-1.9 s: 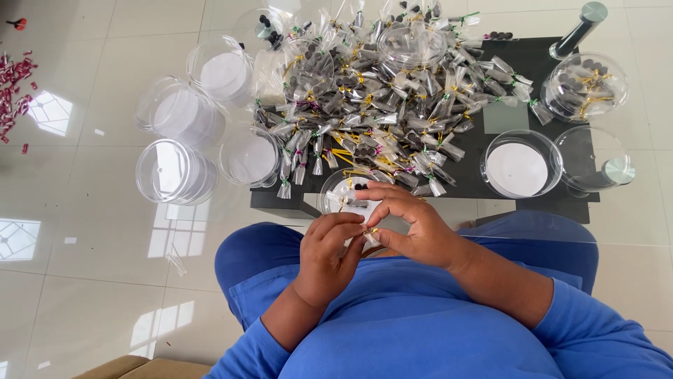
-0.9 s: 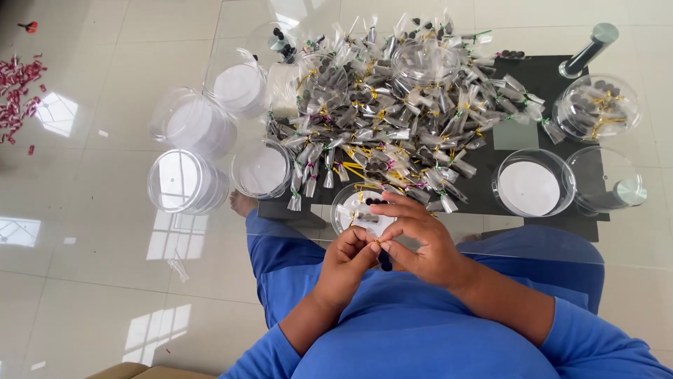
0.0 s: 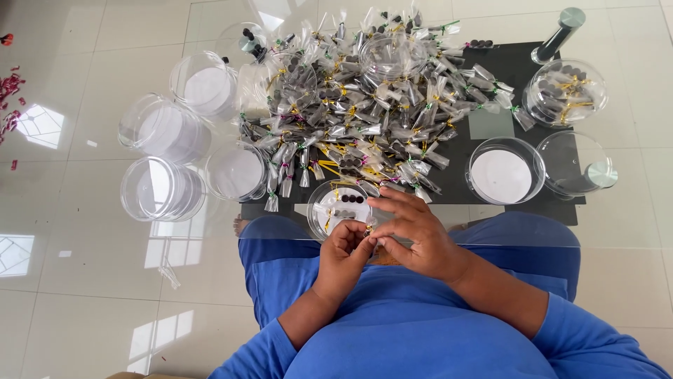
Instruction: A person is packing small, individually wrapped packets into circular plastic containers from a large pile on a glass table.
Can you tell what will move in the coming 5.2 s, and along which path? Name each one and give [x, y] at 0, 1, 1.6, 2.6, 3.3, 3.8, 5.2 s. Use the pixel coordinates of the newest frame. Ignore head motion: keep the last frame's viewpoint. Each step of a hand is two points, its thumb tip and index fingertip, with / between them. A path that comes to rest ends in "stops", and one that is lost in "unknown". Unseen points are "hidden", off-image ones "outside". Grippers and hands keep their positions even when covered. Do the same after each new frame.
left hand: [372, 238]/[367, 230] [372, 245]/[362, 235] [371, 244]/[363, 235] [372, 245]/[366, 239] [365, 241]/[371, 244] [365, 236]/[368, 239] [366, 240]/[367, 238]
right hand: [378, 235]/[371, 233] [369, 246]/[371, 236] [373, 240]/[375, 237] [367, 248]/[374, 235] [372, 239]/[373, 240] [373, 235]/[374, 237] [369, 241]/[373, 243]

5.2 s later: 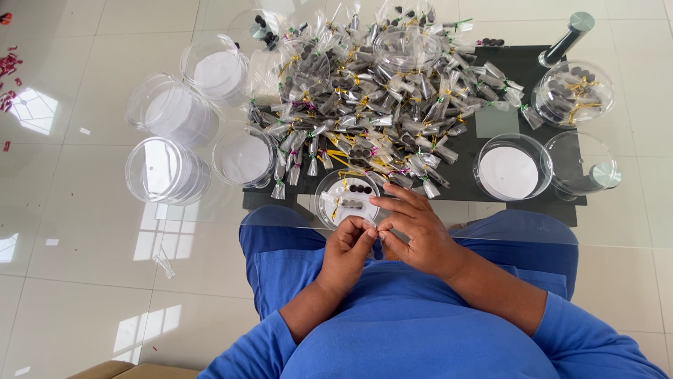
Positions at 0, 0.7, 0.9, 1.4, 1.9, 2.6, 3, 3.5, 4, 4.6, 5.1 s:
left hand: [374, 231]/[374, 229] [375, 232]/[374, 234] [370, 227]/[372, 231] [381, 236]/[379, 233] [380, 234]/[378, 231] [382, 236]/[381, 230] [381, 236]/[380, 227] [379, 235]/[376, 226] [385, 241]/[374, 231] [376, 236]/[379, 233] [388, 245]/[381, 236]

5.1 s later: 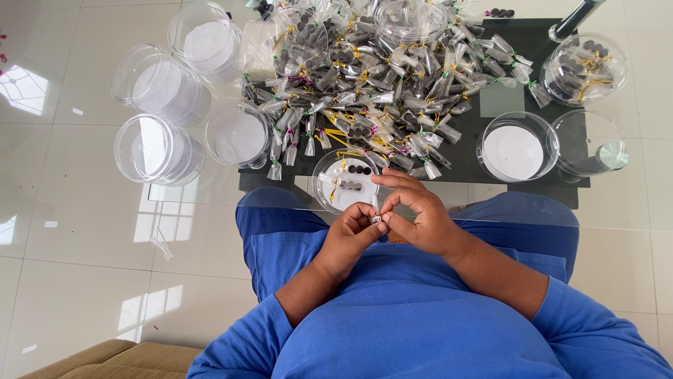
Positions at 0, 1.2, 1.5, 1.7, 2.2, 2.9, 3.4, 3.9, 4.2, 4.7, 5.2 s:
left hand: [386, 225]/[379, 216] [379, 219]/[379, 210] [381, 220]/[378, 207] [378, 220]/[376, 207] [374, 218]/[373, 207] [388, 224]/[387, 218] [373, 215]/[374, 211] [368, 212]/[375, 212] [371, 213]/[375, 210] [369, 209]/[373, 210] [365, 211]/[368, 209]
right hand: [383, 215]/[384, 214] [385, 212]/[384, 210] [383, 211]/[386, 210] [383, 211]/[385, 212] [384, 212]/[387, 214] [387, 205]/[386, 205] [383, 208]/[389, 193] [380, 210]/[385, 214] [379, 211]/[385, 214] [380, 210]/[385, 214] [372, 224]/[379, 211]

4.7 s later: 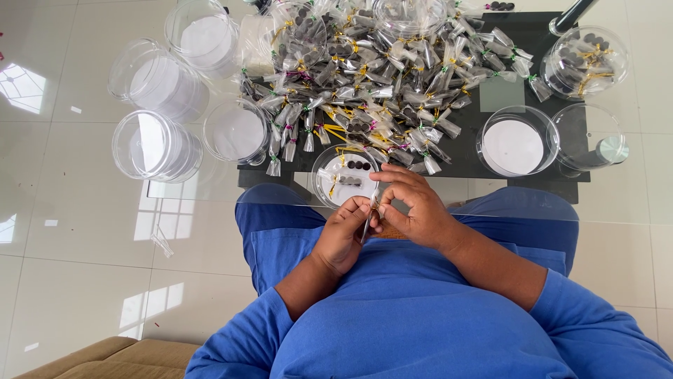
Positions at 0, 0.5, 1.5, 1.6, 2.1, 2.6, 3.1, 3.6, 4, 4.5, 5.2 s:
clear packet of dark discs with gold twist tie: [368, 219] [368, 217] [373, 210] [373, 211] [371, 218] [374, 215] [369, 214] [352, 200] [345, 181] [347, 194] [353, 191]
left hand: [368, 205]/[372, 206] [365, 207]/[368, 204] [368, 208]/[371, 207] [366, 207]/[371, 206] [368, 205]/[375, 207] [373, 209]/[373, 211] [364, 203]/[361, 205] [343, 192]/[339, 197] [313, 186]/[311, 178] [345, 210]/[334, 184] [361, 222]/[347, 185]
right hand: [379, 205]/[385, 209] [371, 219]/[378, 206] [376, 209]/[379, 210] [374, 210]/[377, 212] [375, 206]/[380, 210] [377, 207]/[382, 212] [376, 207]/[377, 204] [365, 210]/[366, 204] [362, 186]/[366, 186] [357, 194]/[364, 193] [362, 182]/[365, 174]

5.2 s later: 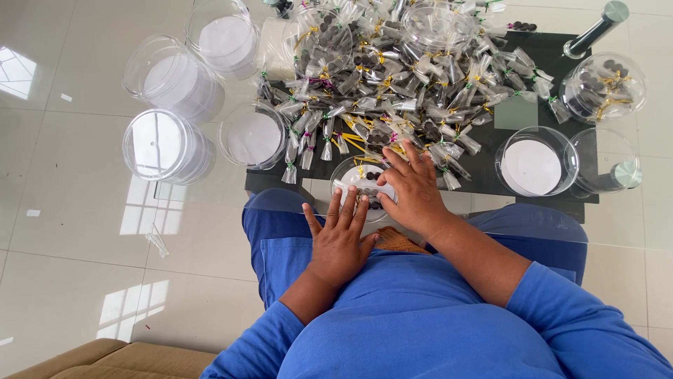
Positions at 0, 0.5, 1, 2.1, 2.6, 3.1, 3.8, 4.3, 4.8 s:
clear packet of dark discs with gold twist tie: hidden hidden hidden [394, 115] [415, 122] [394, 199] [389, 210] [389, 220] [384, 216]
left hand: [377, 236]/[365, 198] [364, 228]/[334, 184] [344, 228]/[327, 186] [341, 228]/[327, 186] [342, 227]/[316, 186] [389, 208]/[400, 200] [389, 215]/[380, 206] [390, 226]/[388, 216] [384, 220]/[386, 214]
right hand: [379, 195]/[383, 187] [388, 181]/[389, 171] [361, 127]/[359, 129] [387, 117]/[386, 116] [421, 120]/[417, 119] [401, 195]/[397, 194] [400, 209]/[401, 206] [403, 215]/[403, 220] [394, 214]/[393, 213]

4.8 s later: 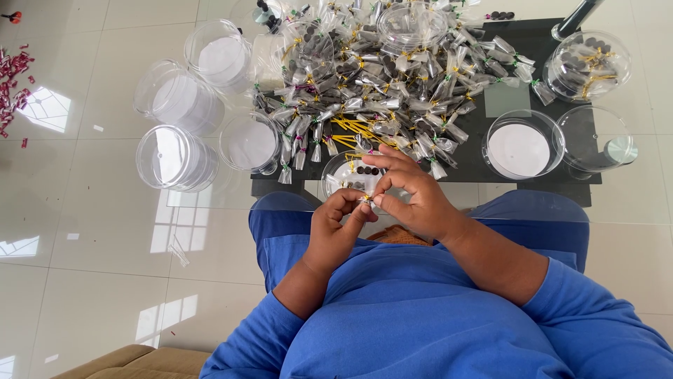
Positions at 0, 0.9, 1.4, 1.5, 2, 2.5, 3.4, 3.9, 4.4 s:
left hand: [368, 206]/[369, 201] [362, 199]/[365, 193] [366, 206]/[364, 195] [364, 205]/[362, 195] [363, 201]/[364, 204] [358, 203]/[352, 180] [370, 214]/[369, 191] [368, 215]/[369, 194] [369, 213]/[362, 189]

